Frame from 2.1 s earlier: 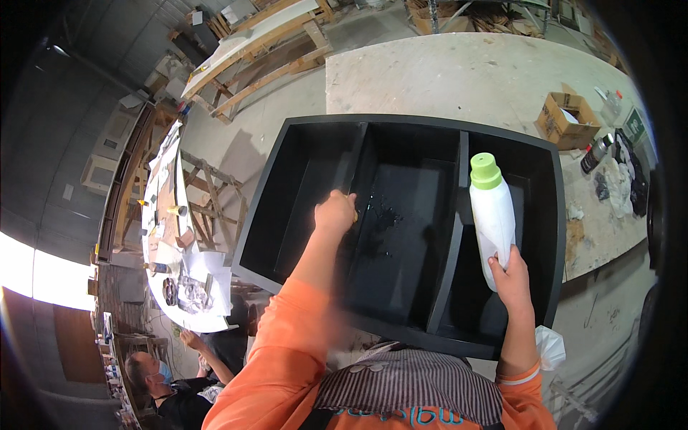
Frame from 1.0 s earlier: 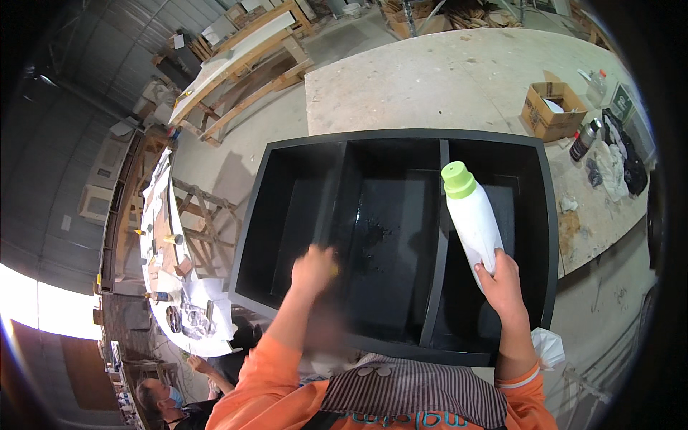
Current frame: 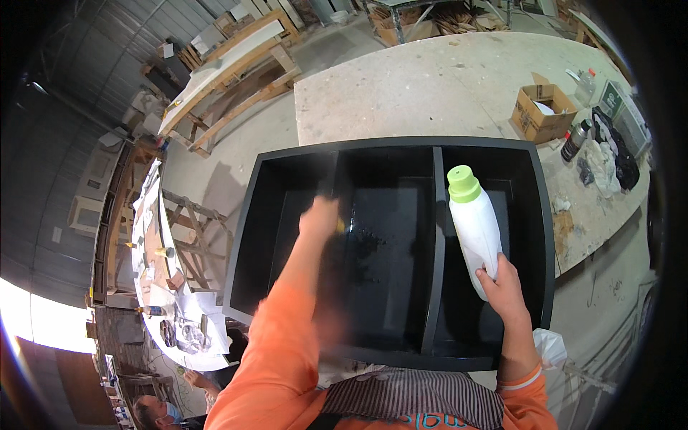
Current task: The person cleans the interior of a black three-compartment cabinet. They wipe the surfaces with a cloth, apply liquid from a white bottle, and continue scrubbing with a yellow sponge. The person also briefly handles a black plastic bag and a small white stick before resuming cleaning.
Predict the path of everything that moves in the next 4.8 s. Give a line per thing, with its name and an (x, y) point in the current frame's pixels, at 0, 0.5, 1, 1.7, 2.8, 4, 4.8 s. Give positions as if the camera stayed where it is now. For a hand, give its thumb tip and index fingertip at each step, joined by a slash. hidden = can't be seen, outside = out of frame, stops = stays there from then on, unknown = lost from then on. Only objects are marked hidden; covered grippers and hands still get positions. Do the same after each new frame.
white bottle with green cap: (474, 229) (470, 230) (469, 230) (471, 228) (478, 231) (488, 230) (482, 232)
thin yellow sponge: (339, 225) (336, 237) (319, 315) (317, 306) hidden (334, 202) hidden
left hand: (340, 205)/(324, 211) (328, 225)/(328, 214) (321, 294)/(315, 286) (323, 301)/(304, 295) (338, 293)/(327, 261) (343, 237)/(337, 210) (336, 272)/(329, 240)

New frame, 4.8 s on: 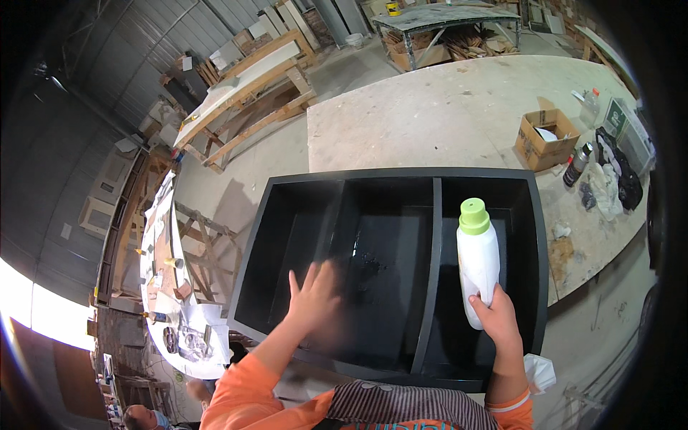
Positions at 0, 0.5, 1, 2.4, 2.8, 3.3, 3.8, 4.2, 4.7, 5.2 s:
thin yellow sponge: hidden hidden (318, 281) hidden (309, 295) (311, 261) (314, 229) (315, 257) (316, 295) (325, 266)
left hand: (337, 294)/(331, 263) (343, 277)/(333, 245) (330, 312)/(324, 281) (333, 280)/(304, 254) (335, 319)/(302, 291) (342, 291)/(310, 258) (344, 249)/(314, 227) (346, 281)/(317, 255) (342, 321)/(312, 292) (349, 296)/(320, 266)

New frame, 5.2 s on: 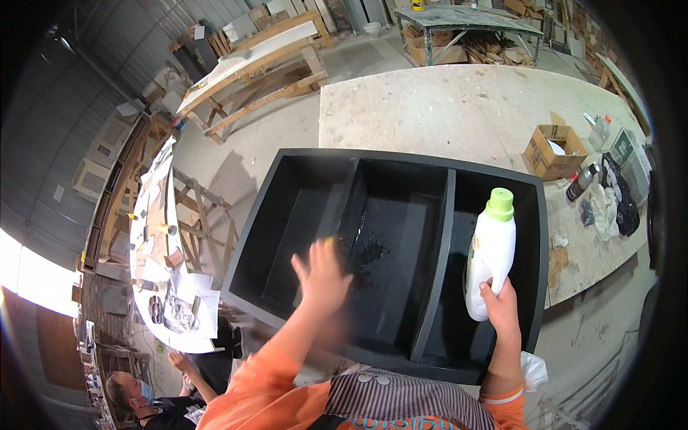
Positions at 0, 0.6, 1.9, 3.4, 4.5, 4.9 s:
white bottle with green cap: (491, 252) (496, 251) (505, 247) stops
thin yellow sponge: (329, 244) (339, 222) (334, 298) (322, 291) (345, 239) (341, 251)
left hand: (349, 276)/(324, 243) (362, 249)/(333, 223) (341, 304)/(326, 283) (338, 319)/(320, 291) (354, 252)/(338, 229) (350, 266)/(337, 239)
right hand: (483, 287)/(488, 278) (489, 283)/(493, 278) (506, 271)/(508, 265) (510, 273)/(512, 267) (508, 275)/(508, 274) (507, 276)/(507, 275)

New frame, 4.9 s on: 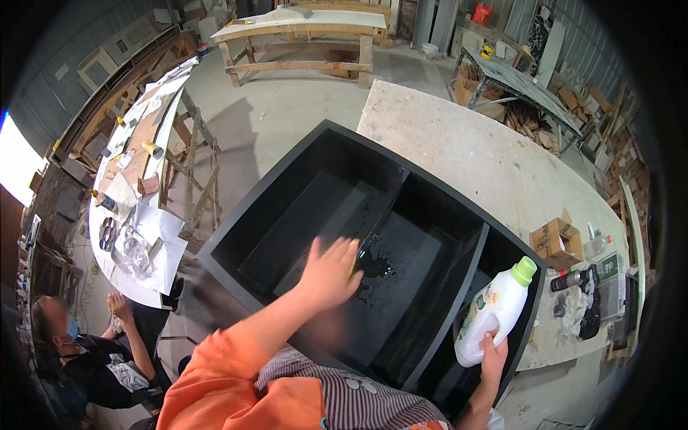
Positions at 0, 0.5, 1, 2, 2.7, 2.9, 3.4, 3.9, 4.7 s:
thin yellow sponge: (354, 256) (371, 218) (375, 206) (379, 202) (367, 221) (372, 207) (363, 221) (325, 263) (359, 225)
left hand: (357, 275)/(354, 241) (363, 244)/(369, 215) (374, 227)/(373, 195) (383, 212)/(374, 190) (359, 240)/(372, 223) (366, 233)/(378, 214) (350, 249)/(366, 235) (311, 302)/(330, 268) (358, 241)/(362, 204)
right hand: (488, 334)/(488, 334) (488, 333)/(489, 333) (485, 335)/(486, 334) (484, 333)/(486, 331) (480, 335)/(481, 332) (480, 336)/(482, 333) (478, 336)/(480, 331) stops

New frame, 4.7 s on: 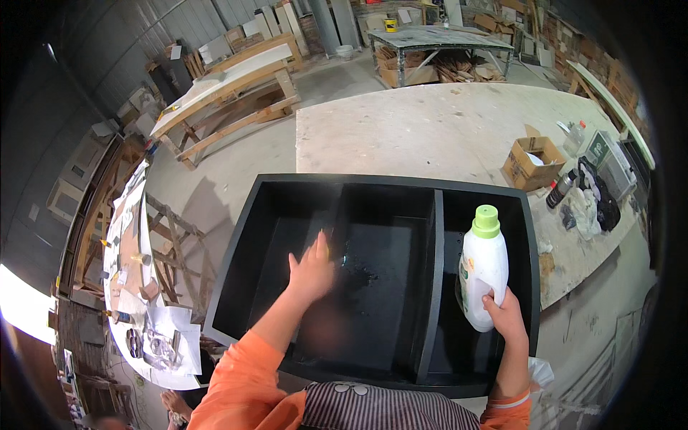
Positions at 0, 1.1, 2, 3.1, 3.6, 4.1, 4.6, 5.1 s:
thin yellow sponge: (326, 250) (391, 327) stops
left hand: (331, 265)/(318, 232) (342, 187)/(331, 200) (327, 314)/(309, 315) (324, 288)/(317, 283) (331, 249)/(323, 241) (330, 293)/(322, 296) (323, 313)/(312, 303) (329, 268)/(319, 266)
right hand: (485, 300)/(488, 291) (483, 302)/(488, 291) (490, 291)/(493, 286) (497, 287)/(498, 286) (497, 290)/(499, 291) (498, 290)/(500, 290) (499, 289)/(501, 290) (499, 296)/(501, 293)

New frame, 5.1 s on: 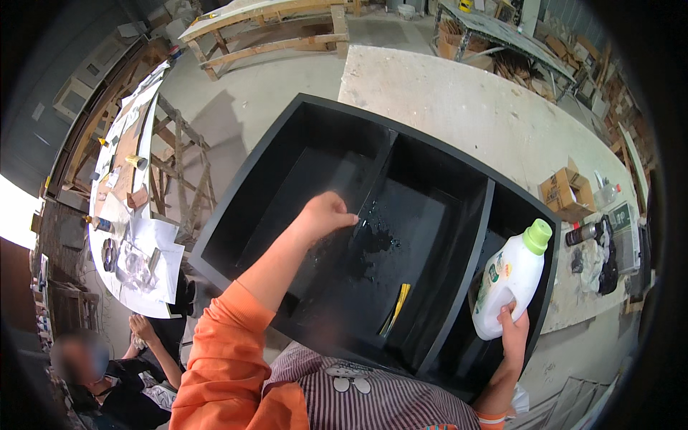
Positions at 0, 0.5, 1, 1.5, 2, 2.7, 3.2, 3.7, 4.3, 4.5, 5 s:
left hand: (353, 219)/(342, 214) (372, 183)/(355, 180) (338, 241)/(322, 241) (307, 289)/(291, 284) (344, 228)/(325, 225) (373, 163)/(351, 159) (347, 213)/(325, 212) (317, 274)/(303, 261) (330, 253)/(317, 239) (351, 217)/(333, 211) (377, 166)/(360, 170)
right hand: (504, 309)/(506, 305) (504, 315)/(506, 315) (501, 317)/(503, 312) (500, 315)/(501, 312) (499, 317)/(501, 314) (497, 321)/(499, 319) (497, 319)/(499, 312) (499, 314)/(501, 310) (503, 309)/(504, 307) (500, 311)/(502, 309) (500, 315)/(503, 316)

